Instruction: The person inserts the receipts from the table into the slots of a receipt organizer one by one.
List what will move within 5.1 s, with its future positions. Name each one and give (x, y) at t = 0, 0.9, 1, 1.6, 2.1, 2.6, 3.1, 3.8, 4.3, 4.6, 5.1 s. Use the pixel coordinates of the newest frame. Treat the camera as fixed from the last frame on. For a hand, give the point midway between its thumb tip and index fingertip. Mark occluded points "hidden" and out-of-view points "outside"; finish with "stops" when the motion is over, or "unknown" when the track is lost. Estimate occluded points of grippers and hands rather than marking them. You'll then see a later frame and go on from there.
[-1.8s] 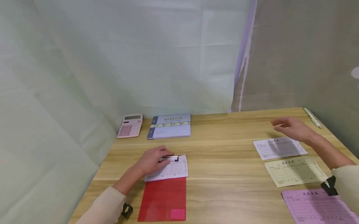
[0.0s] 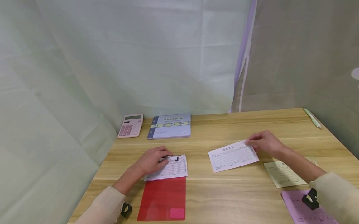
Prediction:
white receipt: (233, 156) (226, 166) (226, 166) (225, 165) (221, 161) (198, 159) (175, 180) (169, 175) (168, 173) (167, 171) (168, 169)
red clipboard receipt organizer: (163, 192) (163, 192) (163, 192) (163, 192) (163, 192) (163, 192) (162, 203) (163, 197) (162, 195) stops
right hand: (241, 143) (233, 156) (233, 156) (234, 155) (229, 150) (207, 146) (183, 163) (178, 162) stops

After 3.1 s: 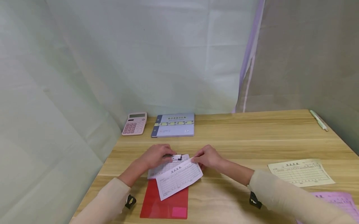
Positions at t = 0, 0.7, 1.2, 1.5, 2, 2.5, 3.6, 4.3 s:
white receipt: (178, 178) (172, 174) (171, 172) (171, 170) stops
red clipboard receipt organizer: (164, 201) (165, 195) (165, 193) stops
right hand: (187, 162) (181, 161) stops

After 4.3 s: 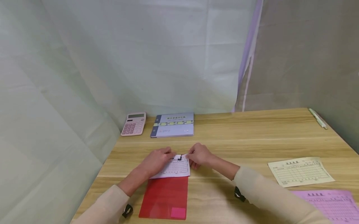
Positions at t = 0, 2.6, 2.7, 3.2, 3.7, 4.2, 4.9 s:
yellow receipt: (301, 172) hidden (298, 164) (269, 149) (238, 162) (230, 168) (230, 171)

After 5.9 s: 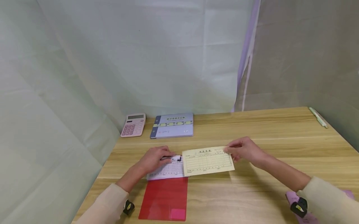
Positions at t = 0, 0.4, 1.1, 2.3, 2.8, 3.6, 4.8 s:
yellow receipt: (208, 161) (192, 176) (178, 178) (172, 178) (170, 174) (171, 169) (171, 168)
red clipboard receipt organizer: (165, 192) (165, 192) (164, 201) (164, 199) (164, 194) (166, 192) (166, 192)
right hand: (218, 152) (200, 164) (186, 163) (180, 162) (179, 160) (180, 159) (200, 151)

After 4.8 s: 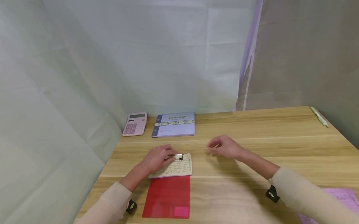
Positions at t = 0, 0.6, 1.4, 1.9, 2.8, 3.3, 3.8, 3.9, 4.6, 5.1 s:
pink receipt: (336, 201) (336, 201) (336, 201) (302, 180) (276, 163) (255, 167) (255, 167) (255, 167) (255, 162) (245, 158)
right hand: (202, 150) (262, 146) unknown

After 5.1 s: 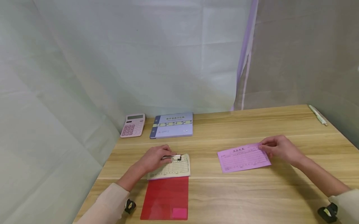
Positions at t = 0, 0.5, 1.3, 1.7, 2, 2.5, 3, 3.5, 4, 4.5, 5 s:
pink receipt: (243, 158) (231, 152) (188, 173) (178, 173) (177, 174) (170, 176) (170, 172) (170, 169) stops
right hand: (253, 148) (241, 140) (197, 158) (187, 160) (184, 161) (180, 163) (181, 162) (181, 161) (180, 161) (179, 161) (180, 155)

